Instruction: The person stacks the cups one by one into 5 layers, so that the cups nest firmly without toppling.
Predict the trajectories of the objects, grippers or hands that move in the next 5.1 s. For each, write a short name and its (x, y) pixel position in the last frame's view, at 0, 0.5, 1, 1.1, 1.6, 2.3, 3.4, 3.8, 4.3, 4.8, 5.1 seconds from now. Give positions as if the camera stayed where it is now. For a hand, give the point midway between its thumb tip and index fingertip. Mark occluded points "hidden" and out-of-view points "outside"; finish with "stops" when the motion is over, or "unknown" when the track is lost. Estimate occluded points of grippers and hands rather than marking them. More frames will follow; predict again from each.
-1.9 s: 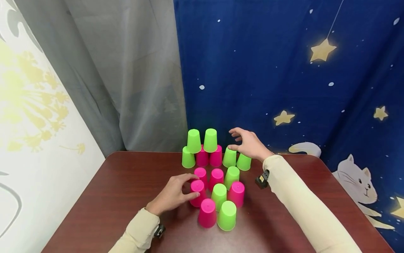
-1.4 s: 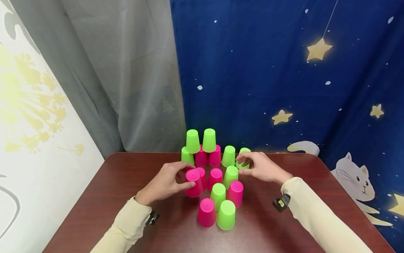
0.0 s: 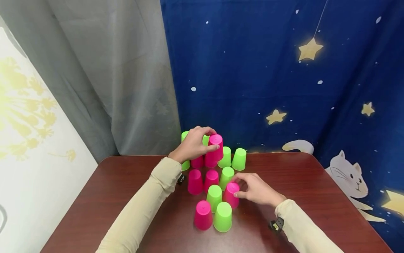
pink plastic cup: (215, 148) (219, 142) (221, 140) (221, 141) (219, 142) stops
pink plastic cup: (232, 195) (232, 195) (232, 195) (232, 195) (232, 195) (230, 195) (236, 190) (243, 178) (242, 159) (237, 146) (236, 144)
left hand: (213, 142) (217, 135) (218, 133) (219, 134) (217, 133) (217, 133) (199, 164) (200, 196) (200, 210) stops
right hand: (229, 191) (228, 191) (227, 191) (227, 191) (227, 191) (227, 191) (233, 185) (241, 173) (240, 152) (234, 140) (233, 137)

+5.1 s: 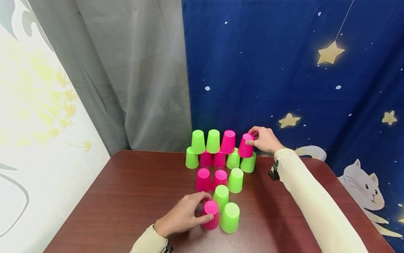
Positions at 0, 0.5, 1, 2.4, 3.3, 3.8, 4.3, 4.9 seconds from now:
pink plastic cup: (211, 215) (211, 215) (209, 215) (196, 160) (204, 126) stops
left hand: (209, 210) (209, 209) (207, 208) (193, 153) (202, 117) (202, 115) (202, 115) (192, 124)
right hand: (244, 139) (242, 137) (244, 136) (231, 174) stops

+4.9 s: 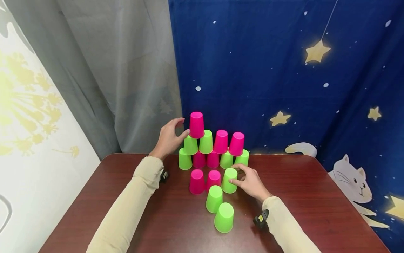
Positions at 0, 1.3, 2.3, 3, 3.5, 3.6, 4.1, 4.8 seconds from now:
green plastic cup: (230, 181) (228, 166) (226, 155) (222, 146) (218, 141) (218, 139) (215, 132) (213, 125)
left hand: (183, 125) (192, 177) stops
right hand: (226, 175) (225, 161) (222, 148) (219, 140) (214, 134) (214, 133) (211, 124) (209, 118)

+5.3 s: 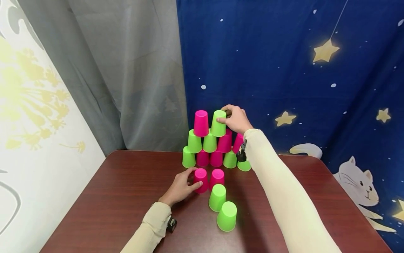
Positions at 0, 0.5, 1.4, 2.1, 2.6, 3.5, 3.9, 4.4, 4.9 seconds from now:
pink plastic cup: (201, 181) (201, 181) (200, 173) (206, 163) (211, 156) (224, 139) (230, 134) (237, 129) (237, 124)
left hand: (198, 177) (198, 177) (197, 166) (203, 157) (208, 149) (220, 132) (227, 127) (234, 121) (235, 116)
right hand: (215, 115) (217, 114) (235, 127) (234, 160) (229, 182) (228, 193) stops

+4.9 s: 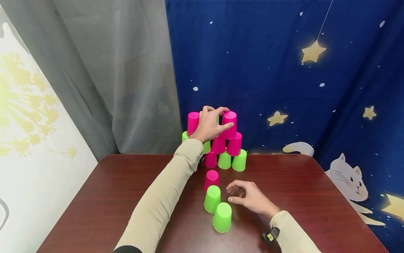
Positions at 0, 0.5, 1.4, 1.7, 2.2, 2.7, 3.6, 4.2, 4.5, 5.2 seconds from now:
green plastic cup: (222, 217) (222, 217) (223, 217) (223, 217) (222, 216) (225, 210) (229, 194) (227, 177) (223, 166) (219, 145)
left hand: (227, 117) (228, 117) (227, 117) (227, 116) (218, 110) (201, 127) (205, 179) (207, 189) (209, 192) (211, 195)
right hand: (224, 196) (223, 197) (220, 212) (219, 212) (219, 212) (221, 205) (225, 187) (224, 171) (220, 160) (217, 137)

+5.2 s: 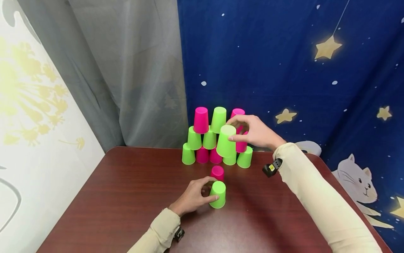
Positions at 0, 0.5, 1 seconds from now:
green plastic cup: (227, 141) (230, 125) (230, 112)
right hand: (224, 133) (227, 116) (228, 103)

